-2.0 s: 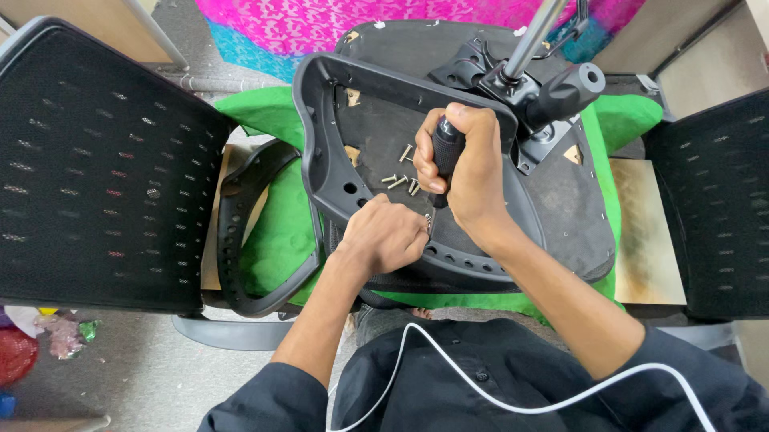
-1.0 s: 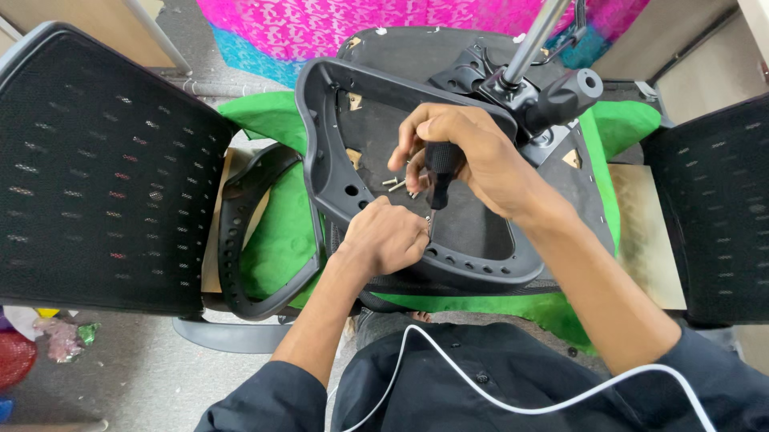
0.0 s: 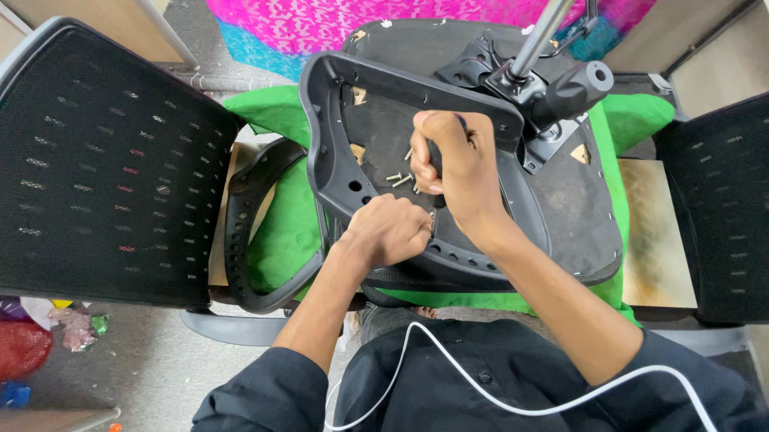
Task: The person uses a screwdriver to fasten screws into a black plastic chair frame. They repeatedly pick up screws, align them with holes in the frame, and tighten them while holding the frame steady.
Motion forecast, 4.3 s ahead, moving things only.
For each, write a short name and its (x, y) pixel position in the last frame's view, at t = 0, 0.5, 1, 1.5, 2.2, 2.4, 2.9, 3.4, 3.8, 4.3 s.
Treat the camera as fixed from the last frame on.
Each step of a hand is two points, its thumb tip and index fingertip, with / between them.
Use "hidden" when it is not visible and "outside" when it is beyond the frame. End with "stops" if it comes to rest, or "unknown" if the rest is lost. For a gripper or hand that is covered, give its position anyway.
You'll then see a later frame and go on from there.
black-handled screwdriver: (439, 174) (447, 168) (462, 167) (462, 162) (444, 163) (452, 165) (456, 161) (456, 162) (447, 163) (458, 161)
right hand: (426, 116)/(432, 162) (475, 109)/(428, 138) (478, 110)/(446, 162) (492, 88)/(466, 140) (457, 96)/(421, 124) (480, 80)/(434, 152) (457, 96)/(459, 156) (476, 97)/(449, 150) (476, 93)/(431, 123) (468, 108)/(450, 166)

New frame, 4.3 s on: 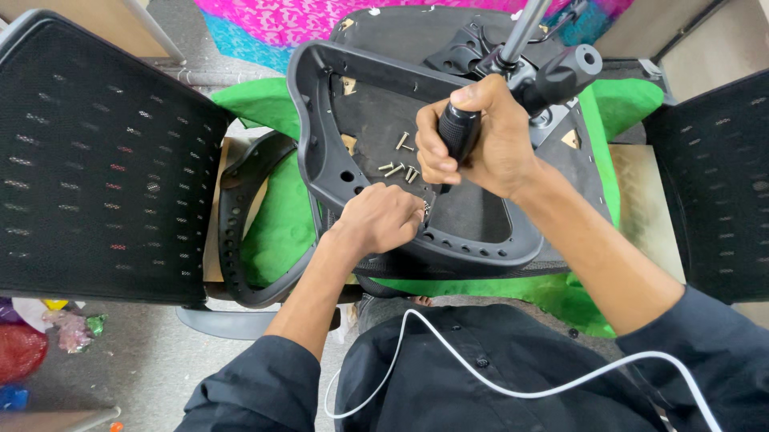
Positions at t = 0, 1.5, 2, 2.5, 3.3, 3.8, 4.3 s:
black-handled screwdriver: (453, 148) (438, 149) (440, 161) (437, 154) (497, 159) (556, 198) (602, 220)
left hand: (415, 215)/(409, 223) (413, 217)/(411, 225) (415, 218)/(411, 224) (417, 216)/(412, 224) (415, 215)/(417, 216) (418, 197)/(417, 199) (374, 209)/(307, 189)
right hand: (462, 92)/(446, 152) (465, 90)/(421, 112) (446, 109)/(431, 132) (434, 123)/(429, 166) (526, 106)/(523, 107) (605, 154)/(592, 154) (583, 160)/(583, 169)

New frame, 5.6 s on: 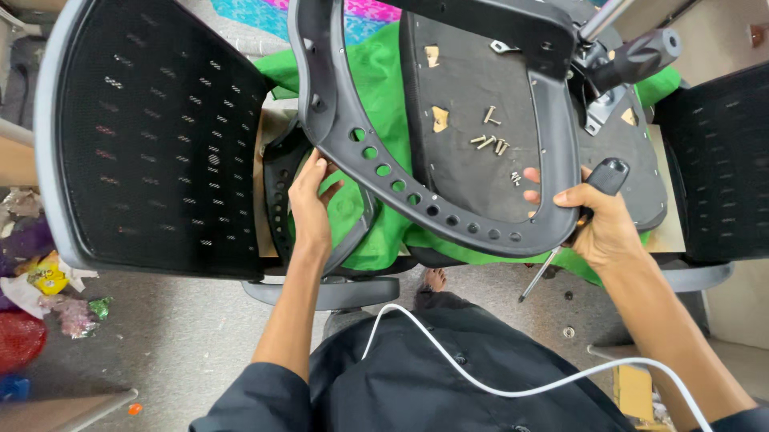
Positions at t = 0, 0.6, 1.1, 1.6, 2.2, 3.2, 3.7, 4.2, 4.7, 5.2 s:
black-handled screwdriver: (579, 222) (487, 226) (486, 224) (494, 222) (495, 225) (448, 225) (398, 236) (401, 251) (401, 265) (413, 273)
black plastic armrest frame: (415, 200) (350, 182) (349, 170) (344, 171) (336, 167) (321, 214) (309, 232) (301, 224) (287, 239) (287, 239)
black plastic armrest frame: (279, 204) (289, 207) (286, 203) (288, 198) (288, 198) (236, 194) (197, 212) (231, 206) (251, 212) (255, 211)
left hand: (319, 165)/(326, 145) (318, 246)/(277, 245) (316, 242)/(283, 248) (312, 237)/(291, 241) (320, 239)/(296, 244) (278, 267)/(252, 267) (246, 298)/(211, 296) (268, 291)/(245, 284) (274, 292)/(261, 281) (292, 287)/(288, 265)
right hand: (564, 199)/(547, 164) (461, 212)/(462, 180) (457, 211)/(468, 174) (462, 211)/(476, 171) (464, 215)/(480, 171) (414, 221)/(426, 186) (380, 214)/(387, 198) (389, 225)/(385, 229) (389, 220)/(380, 220) (409, 243)/(399, 202)

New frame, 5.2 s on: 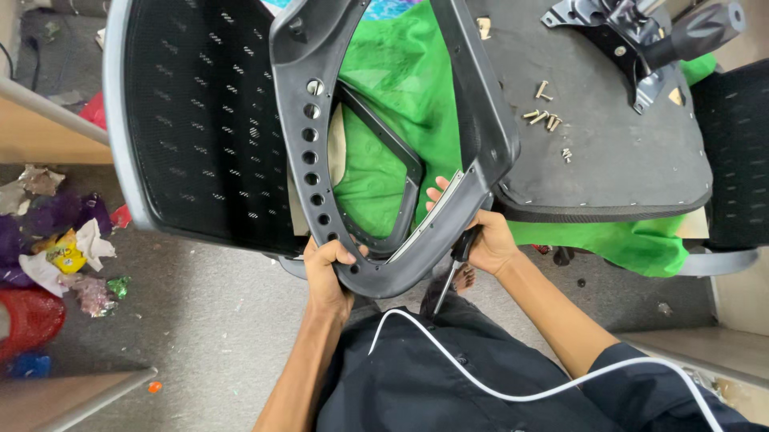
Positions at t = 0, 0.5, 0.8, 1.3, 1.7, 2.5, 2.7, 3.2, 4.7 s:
black-handled screwdriver: (463, 250) (525, 240) (569, 233) (618, 212) (630, 210) (625, 212) (630, 210) (644, 203) (645, 195)
black plastic armrest frame: (311, 178) (370, 160) (413, 149) (461, 136) (480, 136) (482, 133) (485, 130) (492, 135) (494, 138)
left hand: (348, 255)/(343, 234) (406, 239)/(396, 217) (447, 231)/(436, 208) (505, 206)/(491, 186) (531, 203)/(510, 180) (522, 204)/(503, 178) (526, 201)/(507, 176) (545, 200)/(523, 188) (547, 187)/(523, 197)
right hand: (463, 219)/(450, 177) (518, 201)/(505, 167) (561, 202)/(549, 160) (611, 176)/(589, 143) (624, 175)/(598, 144) (622, 181)/(612, 143) (621, 180)/(619, 139) (636, 169)/(620, 135) (623, 159)/(620, 154)

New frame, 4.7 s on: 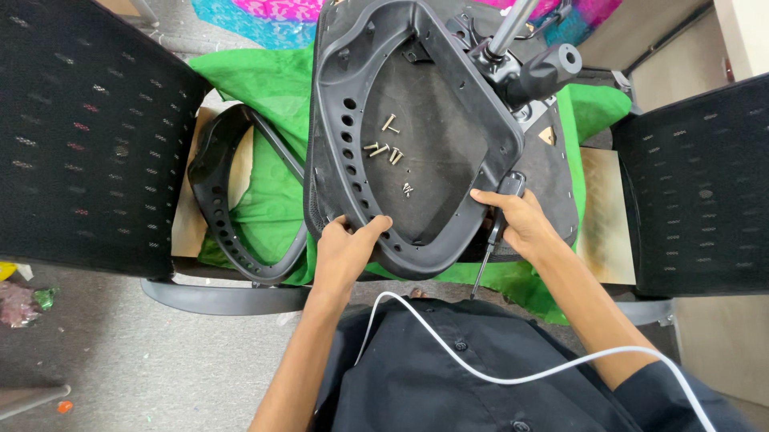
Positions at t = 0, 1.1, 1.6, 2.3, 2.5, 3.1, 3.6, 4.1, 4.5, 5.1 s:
black-handled screwdriver: (497, 227) (499, 223) (499, 225) (495, 224) (495, 220) (513, 182) (428, 208) (425, 207) (426, 196) (498, 188)
left hand: (386, 217)/(377, 227) (420, 232)/(387, 231) (412, 235)/(393, 235) (411, 240)/(387, 235) (413, 240)/(385, 233) (410, 246)/(387, 239) (412, 240)/(390, 241) (411, 244)/(388, 243) (407, 241)/(382, 243) (411, 226)/(399, 226)
right hand: (476, 193)/(477, 188) (476, 190)/(476, 184) (478, 190)/(477, 186) (475, 191)/(474, 185) (475, 186)/(474, 182) (485, 190)/(506, 203) (374, 182)/(382, 192) (366, 183)/(375, 186) (375, 177)/(375, 178) (452, 164)/(460, 148)

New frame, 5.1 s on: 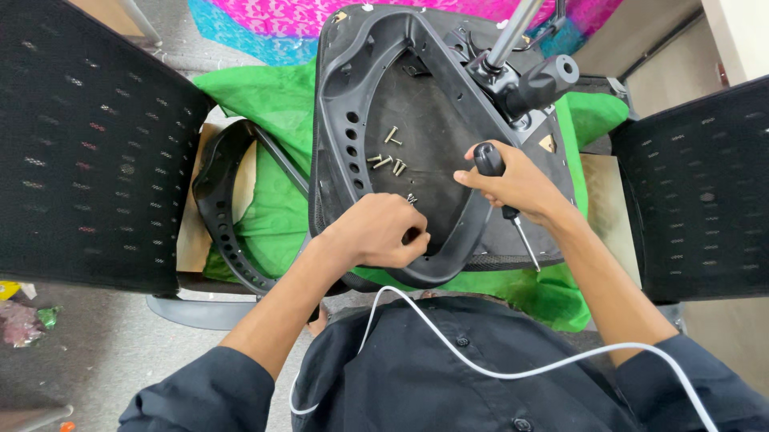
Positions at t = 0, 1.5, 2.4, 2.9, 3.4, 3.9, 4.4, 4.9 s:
black-handled screwdriver: (505, 202) (549, 178) (548, 164) (548, 162) (550, 163) (580, 155) (577, 144) (558, 150)
black plastic armrest frame: (357, 184) (351, 187) (351, 187) (351, 187) (351, 187) (349, 187) (346, 188) (338, 188)
small metal screw: hidden hidden (446, 167) (444, 163) (447, 159) (473, 173) (483, 186) (477, 195)
left hand: (420, 239)/(408, 240) (429, 170)/(424, 172) (436, 167)/(445, 171) (437, 163)/(446, 165) (439, 162)/(446, 163) (475, 210)/(451, 195) (466, 233)/(457, 208) (457, 238)/(451, 213)
right hand: (459, 179)/(466, 163) (602, 140)/(585, 137) (611, 151)/(598, 151) (610, 153)/(609, 143) (613, 158)/(613, 148) (631, 143)/(649, 130) (600, 128)/(633, 100) (573, 136)/(605, 103)

